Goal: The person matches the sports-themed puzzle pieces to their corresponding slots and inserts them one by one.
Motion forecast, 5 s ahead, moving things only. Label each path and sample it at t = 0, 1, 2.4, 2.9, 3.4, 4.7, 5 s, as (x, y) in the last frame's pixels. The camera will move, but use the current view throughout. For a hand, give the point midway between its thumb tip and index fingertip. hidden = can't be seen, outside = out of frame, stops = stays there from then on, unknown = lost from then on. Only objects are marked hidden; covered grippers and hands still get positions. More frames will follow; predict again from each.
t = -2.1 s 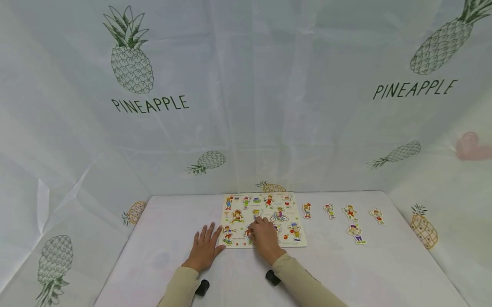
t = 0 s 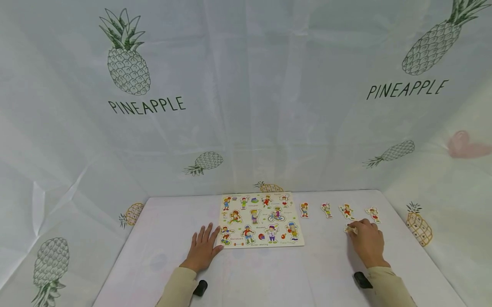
baseball player puzzle piece with purple trousers: (352, 230) (343, 229) (286, 232) (274, 233) stops
right hand: (356, 234) (348, 232) (286, 234) (276, 235) (273, 236) (273, 236) (280, 230)

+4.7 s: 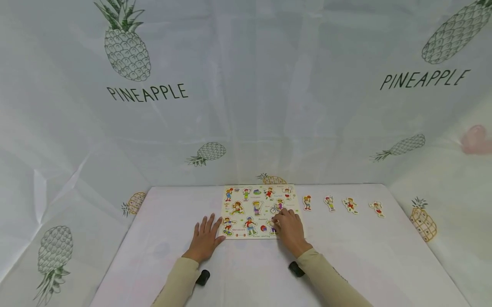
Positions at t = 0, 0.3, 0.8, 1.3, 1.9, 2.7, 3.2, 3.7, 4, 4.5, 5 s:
basketball player puzzle piece: (307, 202) (307, 202) (307, 202) (308, 201) (306, 201) (287, 195) (264, 192) (244, 195) (236, 194) (229, 195) (228, 194)
right hand: (275, 228) (282, 222) (311, 206) (312, 206) (309, 204) (288, 199) (264, 196) (244, 197) (234, 197) (229, 197) (228, 196)

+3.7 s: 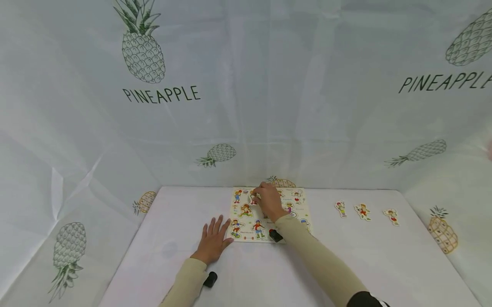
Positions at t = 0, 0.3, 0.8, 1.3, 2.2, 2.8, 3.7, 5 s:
basketball player puzzle piece: (254, 198) (245, 196) (238, 197) stops
right hand: (253, 200) (244, 199) (238, 199) (237, 198) (250, 195) (284, 197) (339, 207) (347, 213)

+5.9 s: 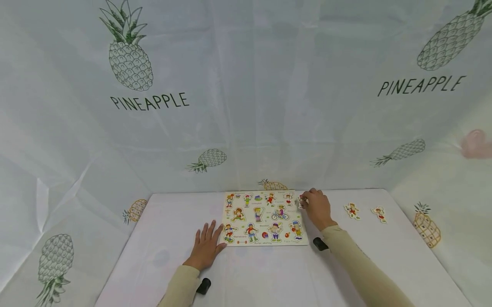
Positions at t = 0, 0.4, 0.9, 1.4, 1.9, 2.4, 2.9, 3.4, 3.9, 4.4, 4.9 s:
puzzle piece of child in yellow-green top: (302, 203) (278, 201) (257, 199) (247, 200) stops
right hand: (305, 203) (278, 201) (256, 200) (247, 201) (245, 201) (247, 202) (259, 200) (301, 202) (344, 210) (361, 214) (360, 212)

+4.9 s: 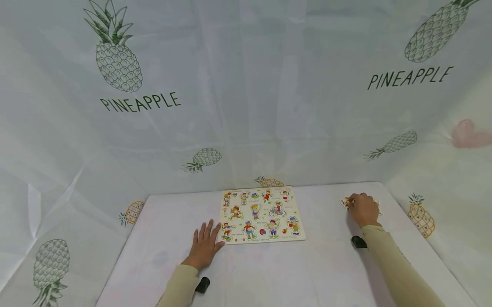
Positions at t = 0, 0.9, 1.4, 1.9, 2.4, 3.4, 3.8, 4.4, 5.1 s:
soccer player puzzle piece in red: (348, 203) (347, 203) (349, 205) (348, 204) (308, 197) (265, 196) stops
right hand: (355, 205) (355, 203) (359, 206) (356, 204) (314, 197) (269, 195) (270, 196) (272, 195) (321, 201)

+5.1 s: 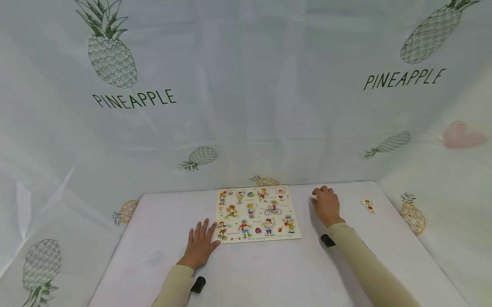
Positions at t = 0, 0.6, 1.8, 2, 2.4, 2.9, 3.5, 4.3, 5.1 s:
puzzle piece of child in red shorts: (368, 206) hidden (370, 205) (370, 205) (367, 204) (352, 200) (315, 194) (284, 194) (282, 194)
right hand: (316, 199) (362, 210) (379, 211) (378, 210) (376, 208) (358, 202) (318, 196) (288, 194) (284, 194)

